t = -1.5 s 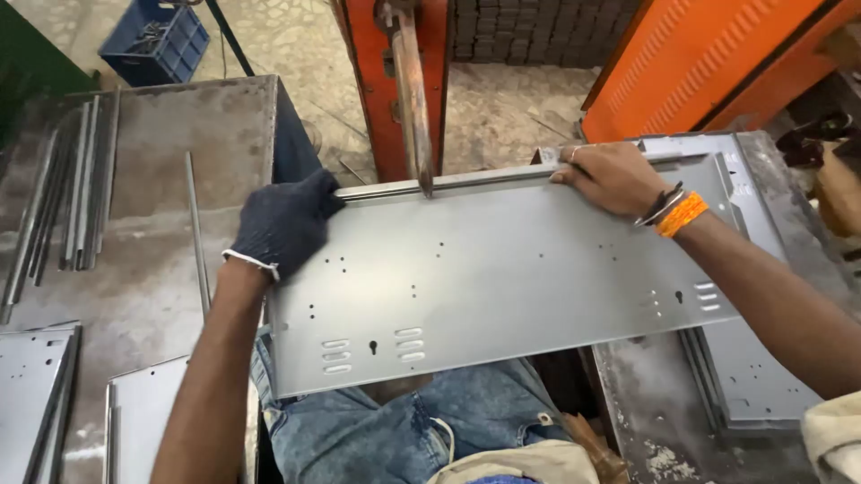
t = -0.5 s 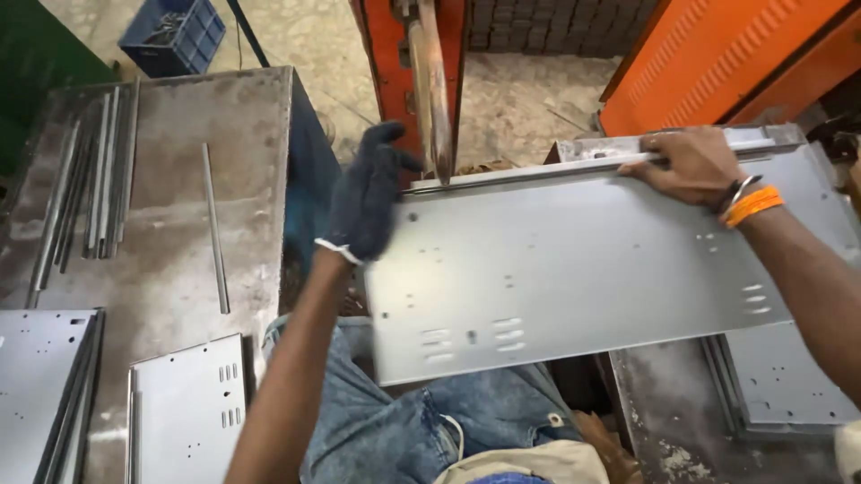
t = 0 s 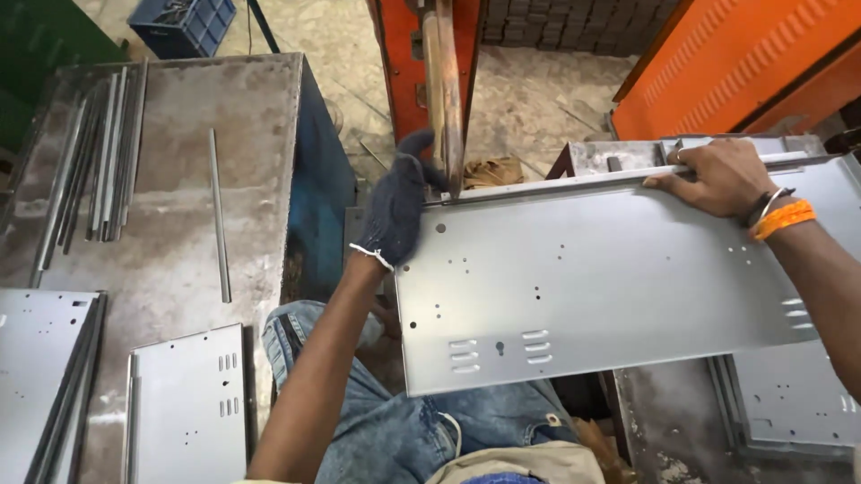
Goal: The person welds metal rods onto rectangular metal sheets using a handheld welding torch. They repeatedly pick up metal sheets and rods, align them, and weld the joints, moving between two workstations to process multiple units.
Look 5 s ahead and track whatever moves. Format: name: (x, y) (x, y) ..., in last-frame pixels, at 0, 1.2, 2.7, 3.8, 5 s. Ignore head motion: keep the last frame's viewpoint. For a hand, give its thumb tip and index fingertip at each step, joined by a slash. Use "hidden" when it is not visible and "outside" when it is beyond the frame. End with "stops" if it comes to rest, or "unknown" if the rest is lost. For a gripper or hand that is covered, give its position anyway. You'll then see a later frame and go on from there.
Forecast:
perforated gray metal sheet: (626, 273) (635, 262) (382, 306) (297, 330) (386, 376)
long flat metal bar: (619, 184) (622, 172) (355, 207) (300, 220) (369, 299)
thin metal rod: (619, 176) (623, 164) (355, 198) (300, 212) (364, 291)
left hand: (413, 156)/(429, 135) (409, 151)/(447, 180) (432, 198)/(407, 197) (352, 219)/(317, 225) (398, 310)/(367, 304)
right hand: (651, 184)/(677, 172) (653, 172)/(689, 157) (494, 189)/(501, 182) (511, 177)/(502, 175) (473, 286)/(469, 254)

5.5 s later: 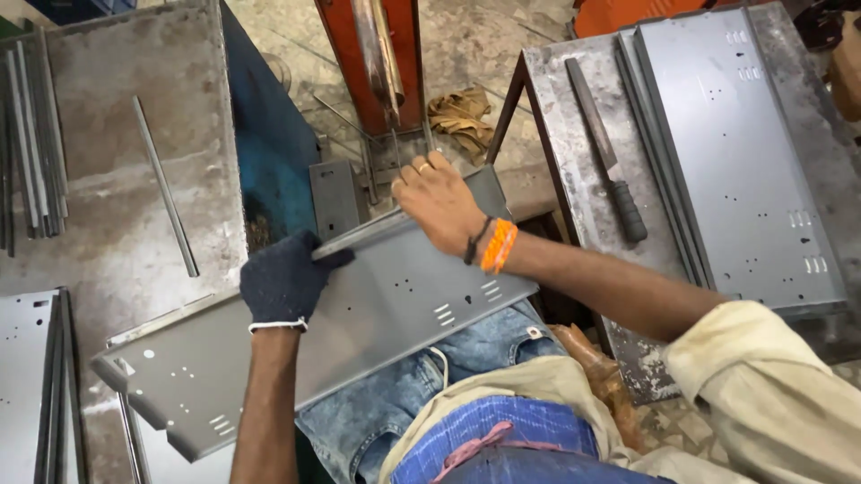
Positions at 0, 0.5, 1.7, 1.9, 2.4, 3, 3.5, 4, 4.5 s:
perforated gray metal sheet: (330, 320) (334, 314) (293, 331) (256, 350) (150, 480) (94, 388) stops
perforated gray metal sheet: (737, 159) (737, 159) (737, 159) (737, 159) (737, 159) (737, 159) (740, 164) (753, 161) (758, 155)
long flat metal bar: (326, 253) (347, 260) (499, 258) (497, 253) (426, 276) (443, 266) (704, 244) (731, 228) (742, 199)
thin metal rod: (316, 247) (300, 257) (321, 237) (268, 255) outside hidden hidden hidden hidden
left hand: (353, 257)/(317, 253) (345, 269)/(321, 248) (325, 240)/(312, 241) (270, 255)/(271, 253) (56, 480)/outside (372, 244)/(393, 243) (517, 246)/(524, 244) (553, 254)/(556, 253) (617, 260)/(617, 258)
right hand: (420, 205)/(408, 194) (456, 228)/(472, 219) (504, 269)/(514, 254) (507, 263)/(514, 249) (436, 287)/(442, 269) (448, 287)/(463, 259) (678, 204)/(692, 204) (691, 219)/(712, 209) (707, 200)/(721, 194)

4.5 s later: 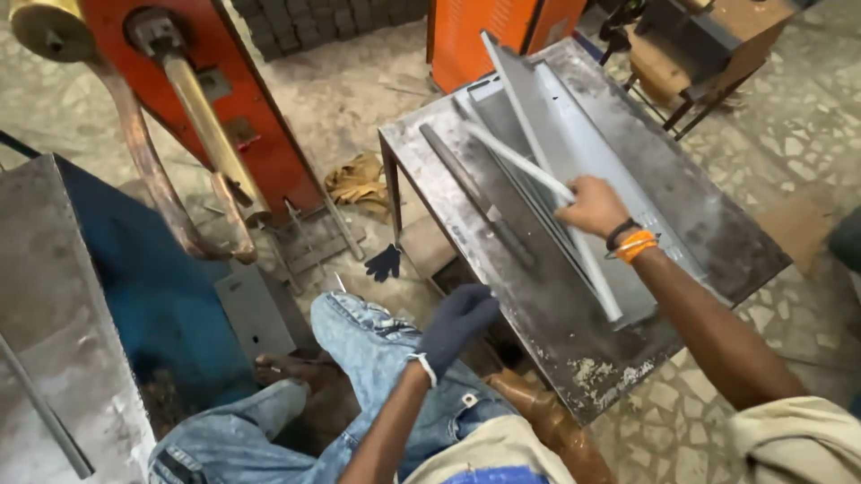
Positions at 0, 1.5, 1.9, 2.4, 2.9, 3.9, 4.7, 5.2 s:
perforated gray metal sheet: (579, 168) (159, 301) (178, 290) (218, 266) (194, 283) (207, 286) (209, 273) (201, 273)
long flat metal bar: (585, 204) (406, 149) (214, 196) (199, 165) (235, 170) (267, 160) outside outside
left hand: (493, 300)/(498, 295) (74, 406)/(12, 370) (74, 362)/(0, 311) (24, 300)/(16, 293) (30, 312)/(24, 301) (30, 311)/(28, 302) (30, 309)/(30, 301) (23, 310)/(22, 297)
right hand: (560, 214)/(569, 205) (386, 164)/(377, 150) (230, 190)/(223, 175) (228, 148)/(232, 137) (288, 118)/(294, 100) (274, 150)/(256, 159) outside outside

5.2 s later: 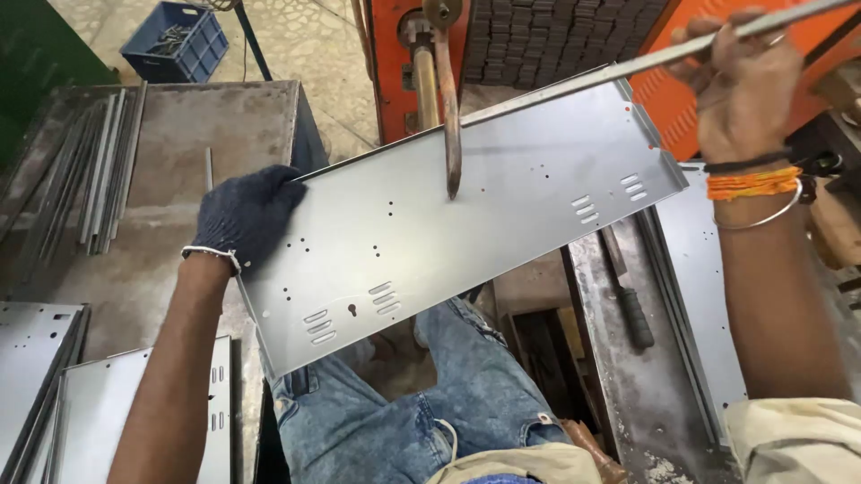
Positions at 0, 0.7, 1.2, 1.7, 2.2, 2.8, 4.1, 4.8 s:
long flat metal bar: (673, 54) (480, 136) (456, 130) (461, 156) (467, 167) (456, 137) (499, 141) (436, 134)
thin metal rod: (210, 175) (210, 175) (210, 175) (210, 175) (210, 175) (210, 175) (212, 260) (303, 205)
left hand: (300, 188)/(296, 179) (318, 189)/(321, 177) (309, 188)/(312, 178) (316, 192)/(310, 186) (316, 192)/(312, 182) (311, 182)/(311, 177) (236, 334)/(242, 328) unknown
right hand: (729, 18)/(726, 17) (492, 126)/(483, 131) (503, 129)/(500, 117) (500, 142)/(502, 133) (498, 170)/(508, 153) (501, 103)/(508, 99) (532, 146)/(538, 139) (477, 117)/(504, 114)

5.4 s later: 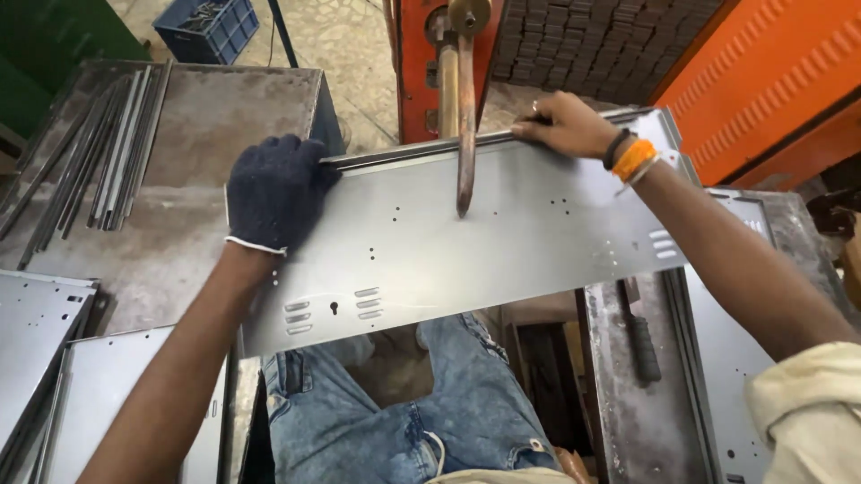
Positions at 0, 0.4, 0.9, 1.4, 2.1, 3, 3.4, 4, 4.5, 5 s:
perforated gray metal sheet: (478, 231) (479, 225) (481, 225) (483, 224) (480, 237) (487, 307) (485, 307) (487, 310) (442, 308) (463, 320)
long flat metal bar: (484, 142) (481, 145) (482, 144) (479, 142) (483, 147) (495, 212) (500, 211) (502, 214) (461, 206) (465, 219)
thin metal rod: (484, 137) (477, 137) (474, 136) (469, 135) (482, 141) (496, 209) (502, 209) (507, 211) (466, 204) (469, 216)
left hand: (335, 171)/(324, 157) (285, 131)/(290, 138) (291, 136)/(298, 144) (284, 123)/(288, 116) (305, 174)/(313, 161) (319, 222)/(313, 213) (321, 225)/(316, 217) (318, 230)/(313, 222) (267, 230)/(268, 218) (277, 241)/(271, 233)
right hand: (516, 133)/(537, 134) (534, 142)/(539, 135) (529, 146)/(546, 138) (527, 144)/(543, 140) (517, 146)/(527, 143) (528, 211)/(549, 208) (556, 213)/(568, 205) (654, 207)/(666, 203) (618, 195)/(625, 198) (619, 204)/(627, 204)

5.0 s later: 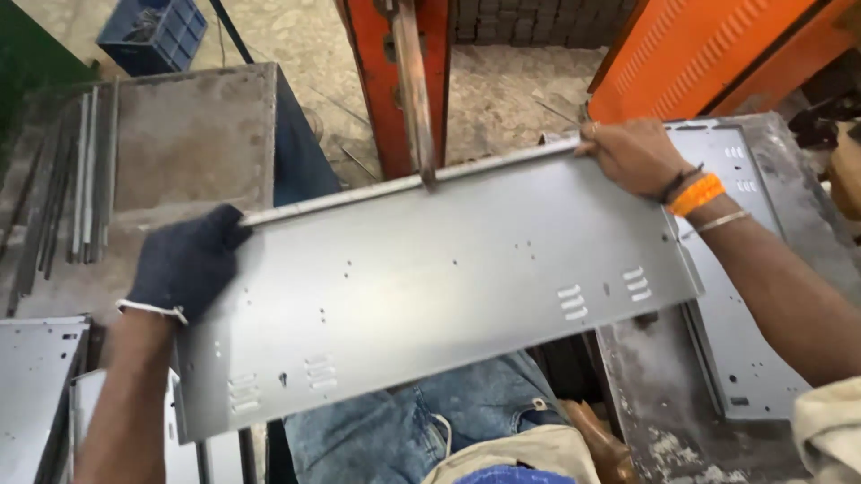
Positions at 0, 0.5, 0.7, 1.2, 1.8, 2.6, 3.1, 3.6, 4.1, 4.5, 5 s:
perforated gray metal sheet: (444, 282) (479, 258) (501, 255) (524, 256) (513, 252) (599, 257) (573, 245) (392, 267) (354, 279) (347, 289) (283, 311)
long flat metal bar: (430, 181) (471, 161) (490, 163) (513, 171) (505, 160) (581, 167) (562, 151) (384, 174) (338, 182) (331, 198) (276, 210)
thin metal rod: (430, 176) (471, 156) (490, 158) (513, 165) (505, 153) (581, 161) (562, 146) (384, 167) (338, 176) (331, 191) (276, 203)
left hand: (243, 231)/(237, 226) (288, 204)/(291, 190) (314, 194)/(314, 185) (334, 196)/(331, 193) (325, 191)/(320, 186) (380, 138)/(382, 114) (378, 160)/(378, 145) (225, 224)/(206, 214) (404, 176)/(383, 171) (404, 195)/(365, 202) (353, 201)/(312, 210)
right hand: (583, 143)/(592, 143) (630, 136)/(641, 136) (655, 141)/(665, 141) (675, 145)/(693, 140) (542, 156)/(563, 147) (625, 161)/(649, 162) (589, 152)/(610, 140) (518, 141)/(530, 138) (511, 149)/(514, 155) (490, 170)/(501, 170) (461, 170)/(472, 161)

